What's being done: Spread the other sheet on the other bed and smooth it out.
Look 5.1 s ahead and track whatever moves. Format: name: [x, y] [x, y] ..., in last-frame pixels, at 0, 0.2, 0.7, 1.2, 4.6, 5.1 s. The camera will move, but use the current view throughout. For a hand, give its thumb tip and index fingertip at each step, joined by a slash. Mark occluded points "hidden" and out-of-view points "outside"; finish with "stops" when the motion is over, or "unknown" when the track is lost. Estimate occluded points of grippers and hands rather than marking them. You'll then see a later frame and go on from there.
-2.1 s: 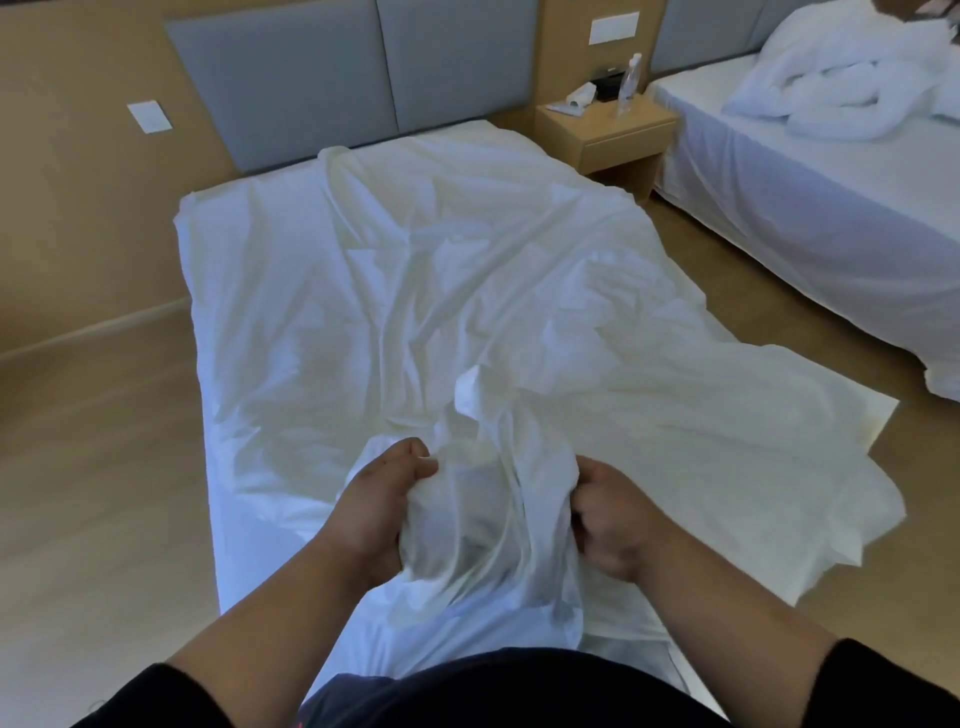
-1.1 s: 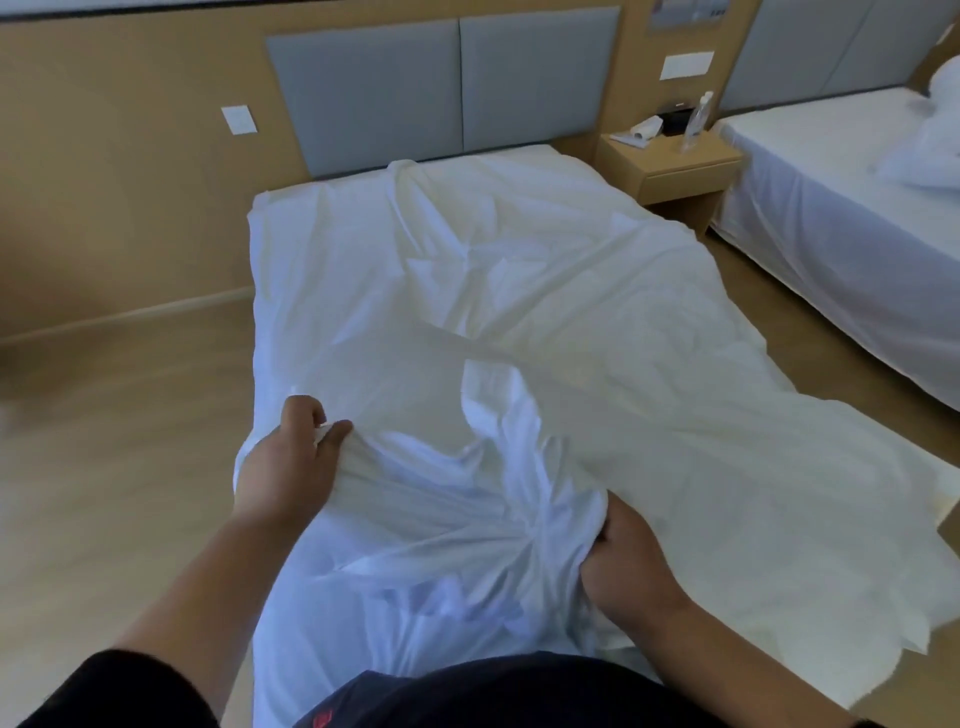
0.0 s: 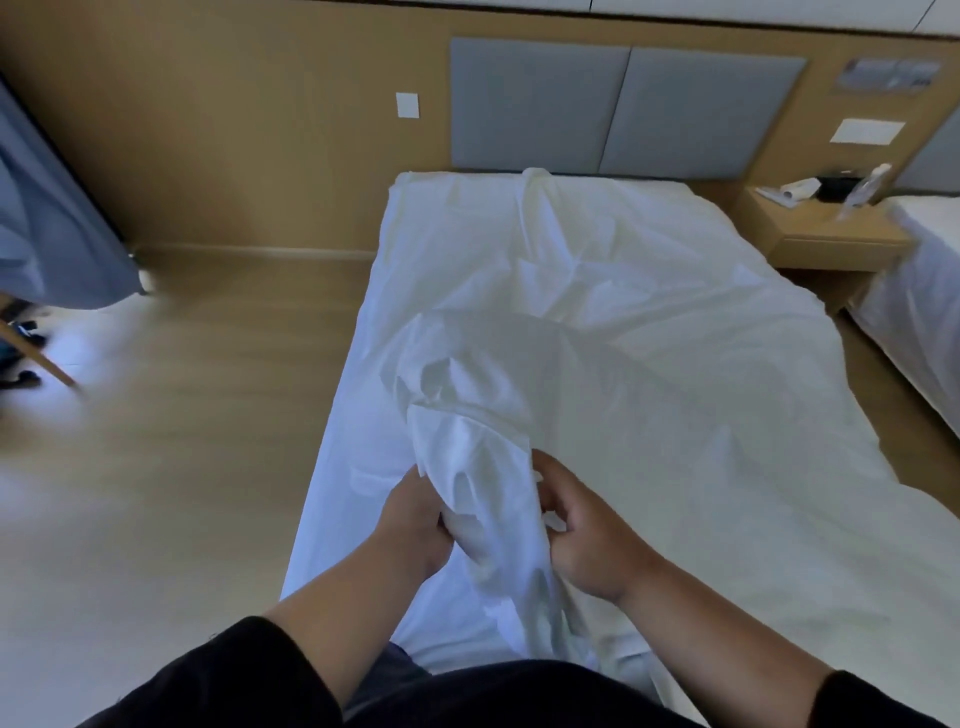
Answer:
white duvet with cover: [607, 398] [612, 393] [612, 388] [619, 378] [621, 393] [620, 391]
left hand: [460, 485]/[469, 473] [442, 445]/[474, 459] [392, 418]/[404, 428] [483, 341]/[472, 362] [441, 545]/[439, 592] [441, 523]/[456, 538]
right hand: [517, 526]/[503, 450] [524, 448]/[545, 397] [471, 513]/[465, 512] [533, 468]/[497, 472] [590, 429]/[600, 438] unknown

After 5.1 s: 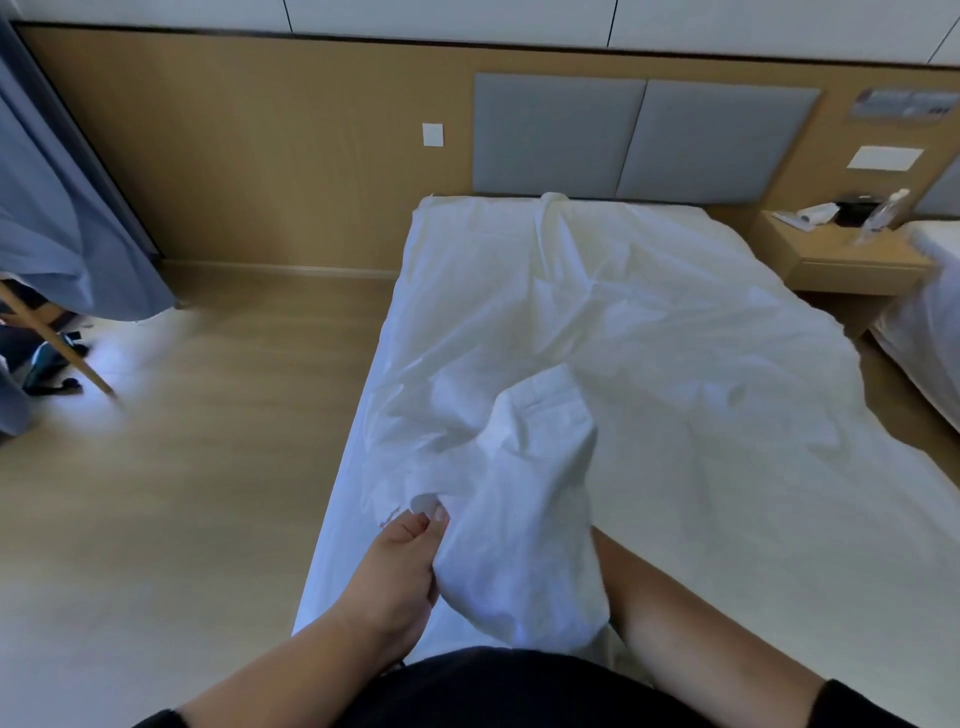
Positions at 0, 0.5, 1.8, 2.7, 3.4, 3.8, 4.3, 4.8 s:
white duvet with cover: [630, 398] [617, 399] [616, 388] [622, 404] [635, 398] [641, 393] [647, 433] [662, 493]
left hand: [462, 516]/[475, 532] [363, 473]/[365, 507] [431, 508]/[413, 552] [488, 534]/[473, 541] [570, 591]/[528, 610] [470, 546]/[494, 510] [405, 493]/[404, 490] [392, 549]/[378, 539]

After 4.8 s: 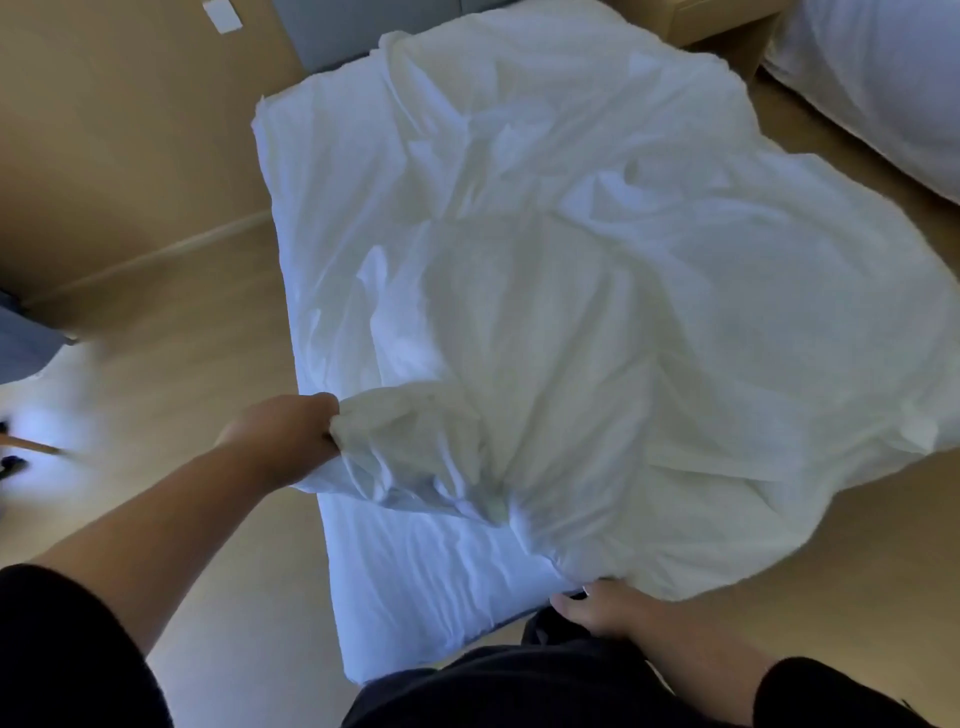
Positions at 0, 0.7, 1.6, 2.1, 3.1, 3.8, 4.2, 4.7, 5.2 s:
white duvet with cover: [570, 278] [499, 352] [462, 420] [490, 424] [600, 378] [721, 293] [661, 206] [615, 235] [603, 256]
left hand: [339, 433]/[326, 432] [268, 639]/[252, 639] [164, 683]/[151, 690] outside/[201, 699] [661, 655]/[664, 630] [772, 480]/[726, 426] [638, 257]/[626, 245] [581, 274]/[579, 264] [598, 341]/[591, 322]
right hand: [548, 596]/[571, 581] [505, 521]/[512, 498] [827, 629]/[754, 567] outside [773, 611]/[779, 619] [819, 420]/[811, 406] [755, 440]/[748, 435] [729, 434]/[750, 465] [729, 468]/[731, 480]

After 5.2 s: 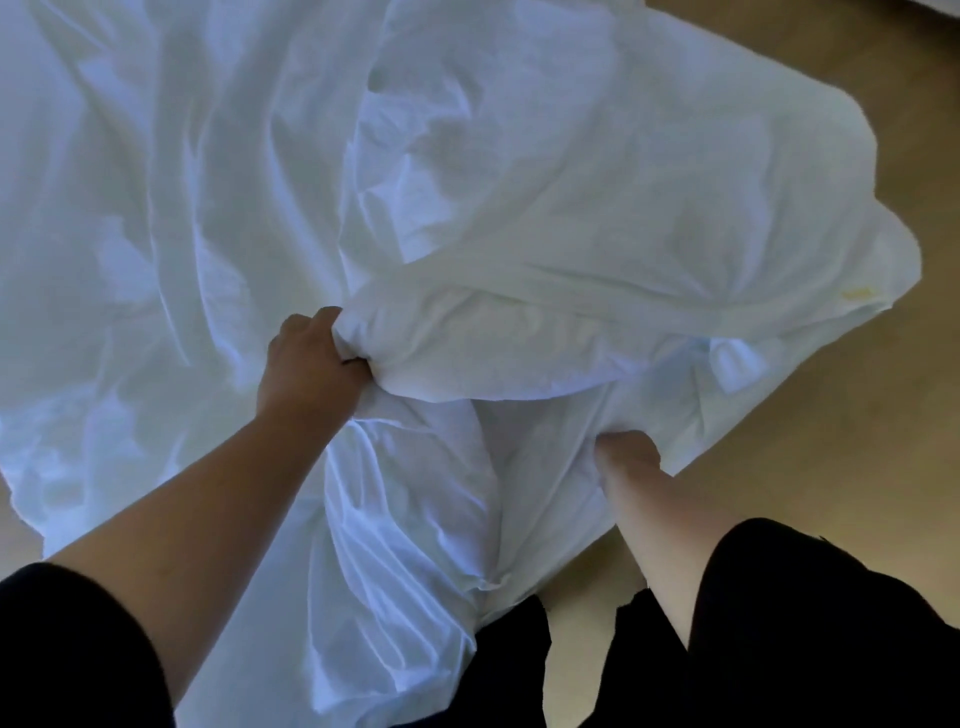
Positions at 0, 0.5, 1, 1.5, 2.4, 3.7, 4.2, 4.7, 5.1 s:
white duvet with cover: [345, 210] [369, 201] [377, 227] [372, 204] outside [267, 500] [226, 442] [341, 424] [413, 315]
left hand: [360, 362]/[346, 332] [357, 367]/[351, 357] [411, 432]/[403, 421] [623, 492]/[536, 416] outside [632, 559]/[496, 526] [499, 619]/[468, 592] outside outside
right hand: [607, 446]/[614, 456] [678, 455]/[660, 448] [633, 485]/[609, 491] [780, 431]/[719, 403] [916, 523]/[914, 571] [701, 49]/[530, 173] [897, 147]/[662, 241] outside outside

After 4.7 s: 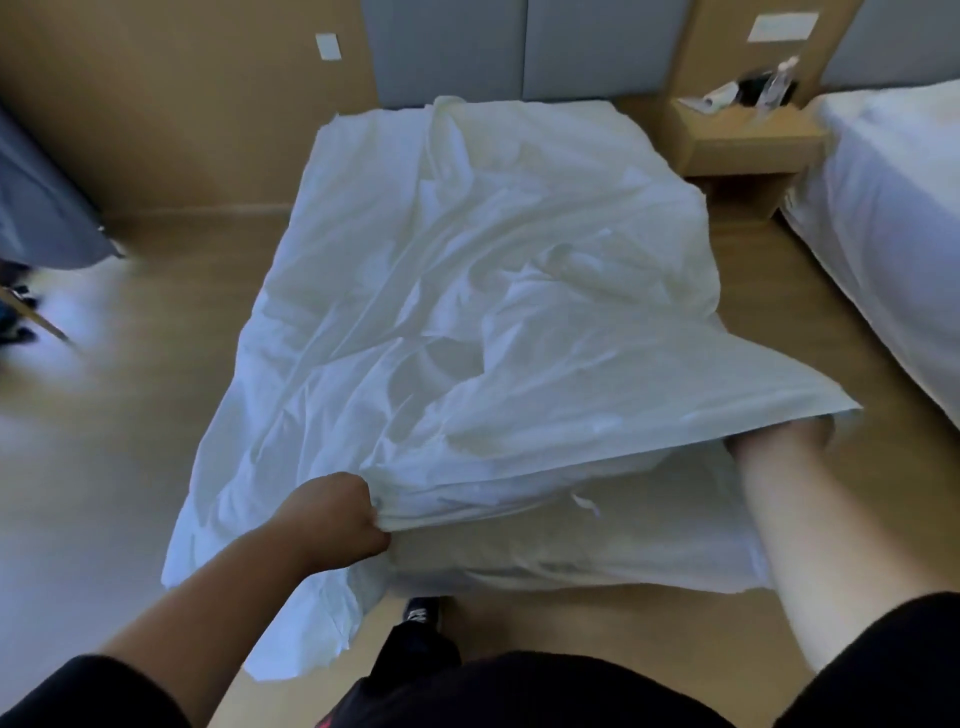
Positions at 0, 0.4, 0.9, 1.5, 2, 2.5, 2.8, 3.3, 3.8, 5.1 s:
white duvet with cover: [480, 323] [506, 326] [451, 292] stops
left hand: [375, 534]/[345, 527] [426, 580]/[406, 564] [628, 502]/[616, 498] [820, 451]/[811, 442] outside [943, 348]/[908, 347] [906, 275]/[873, 277] [874, 199]/[845, 204] [803, 160]/[779, 166] [637, 95]/[626, 105]
right hand: [746, 381]/[756, 374] [821, 554]/[800, 535] [855, 579]/[859, 567] outside outside outside outside outside/[957, 190] [866, 133]/[849, 138] [644, 93]/[642, 94]

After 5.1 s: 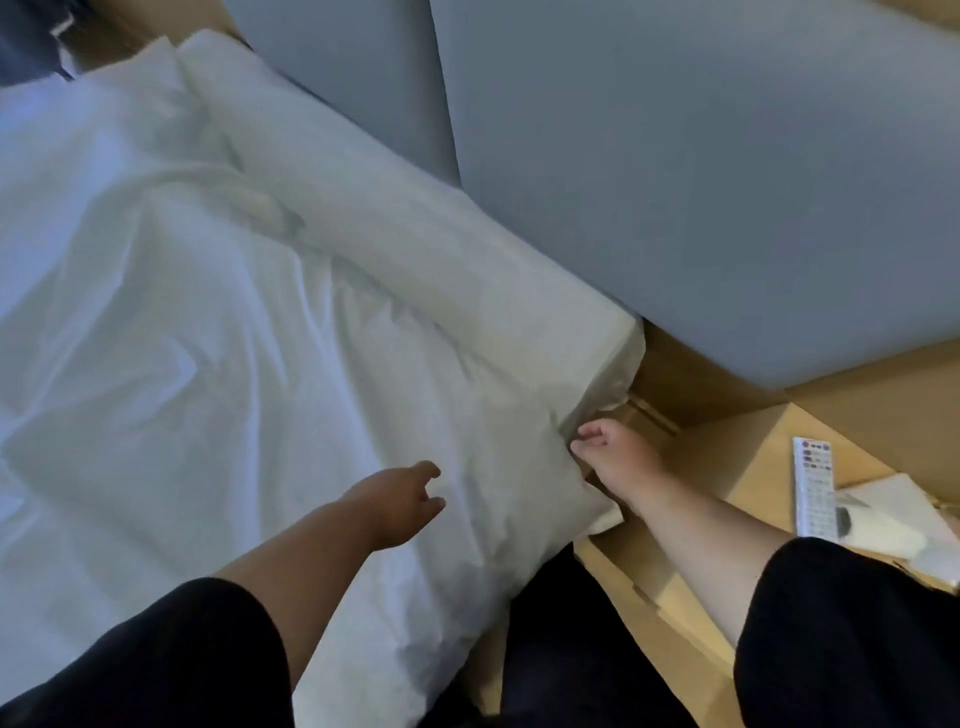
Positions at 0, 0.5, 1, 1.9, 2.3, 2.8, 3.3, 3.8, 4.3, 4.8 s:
white duvet with cover: [195, 390] [292, 327] [281, 267] [235, 323] [166, 494] [166, 494] [44, 714] outside outside [67, 638]
left hand: [442, 495]/[437, 470] [466, 435]/[506, 372] [443, 349]/[432, 329] [439, 400]/[445, 368] [318, 619]/[308, 579] outside outside outside outside outside
right hand: [569, 443]/[575, 434] [510, 489]/[515, 461] [529, 480]/[538, 449] [682, 360]/[677, 348] [509, 403]/[491, 381] [290, 722]/[279, 702] outside outside outside outside

